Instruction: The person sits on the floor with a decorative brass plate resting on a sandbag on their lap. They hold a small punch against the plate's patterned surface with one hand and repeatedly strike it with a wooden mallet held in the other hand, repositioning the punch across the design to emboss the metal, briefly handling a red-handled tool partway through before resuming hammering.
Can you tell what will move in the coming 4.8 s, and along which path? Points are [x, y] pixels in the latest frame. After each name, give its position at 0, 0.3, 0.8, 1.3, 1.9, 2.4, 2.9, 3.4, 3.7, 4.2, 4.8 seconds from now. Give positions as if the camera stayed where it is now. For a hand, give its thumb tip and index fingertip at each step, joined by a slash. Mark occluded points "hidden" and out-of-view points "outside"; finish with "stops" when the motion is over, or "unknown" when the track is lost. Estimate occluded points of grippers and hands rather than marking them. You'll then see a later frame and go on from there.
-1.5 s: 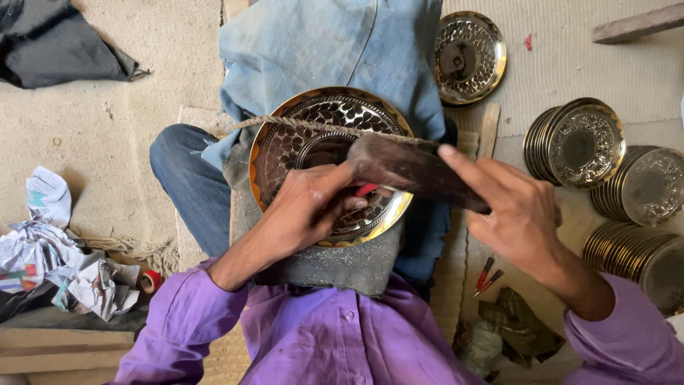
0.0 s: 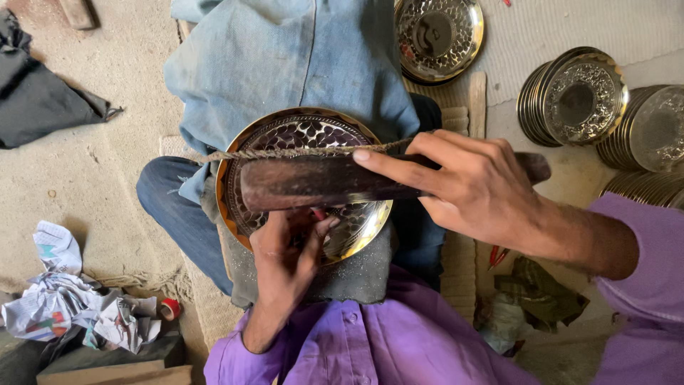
dark wooden mallet: [385, 178] [366, 136] [372, 161] [377, 161] [381, 163] [401, 172] [412, 107] [378, 156] [391, 124] [376, 163] [388, 175]
red-handled metal punch: [318, 215] [313, 206] [314, 204] [315, 204] [315, 205] [315, 211] [315, 207] [297, 210] [310, 209] stops
left hand: [324, 222]/[311, 204] [321, 217]/[308, 197] [322, 215]/[308, 191] [326, 213]/[309, 188] [324, 214]/[312, 189] [323, 213]/[313, 190] [323, 216]/[310, 197] [312, 216]/[289, 192] [313, 221]/[305, 195] [312, 218]/[297, 194] [316, 217]/[298, 195]
right hand: [430, 181]/[365, 151] [408, 176]/[394, 86] [418, 185]/[368, 129] [426, 179]/[377, 128] [424, 172]/[375, 123] [445, 175]/[369, 143] [419, 168]/[410, 105] [426, 196]/[392, 134] [407, 187]/[422, 106] [421, 187]/[374, 135] [440, 180]/[371, 158]

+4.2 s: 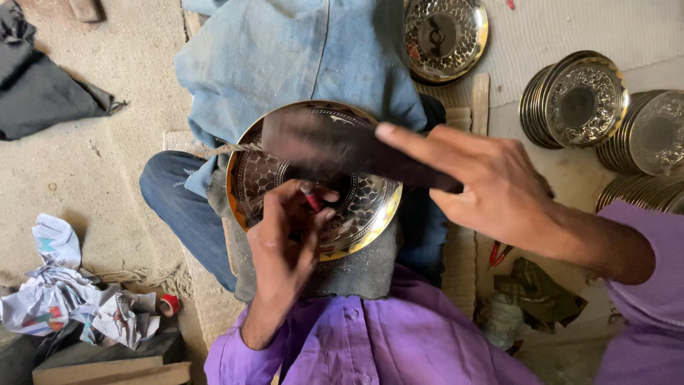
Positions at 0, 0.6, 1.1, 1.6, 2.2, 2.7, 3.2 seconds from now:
dark wooden mallet: [390, 156] [399, 170] [397, 148] [406, 170] [419, 169] [469, 134] [472, 121]
red-handled metal punch: [313, 201] [317, 204] [317, 201] [318, 205] [319, 203] [324, 203] [329, 202]
left hand: [323, 212]/[309, 187] [327, 211]/[310, 188] [326, 209]/[310, 183] [321, 212]/[311, 182] [321, 210]/[314, 183] [335, 209]/[317, 184] [344, 208]/[314, 188]
right hand: [432, 182]/[390, 128] [451, 176]/[383, 152] [440, 181]/[399, 117] [457, 173]/[395, 144] [462, 172]/[398, 146] [427, 181]/[459, 140] [442, 186]/[464, 152]

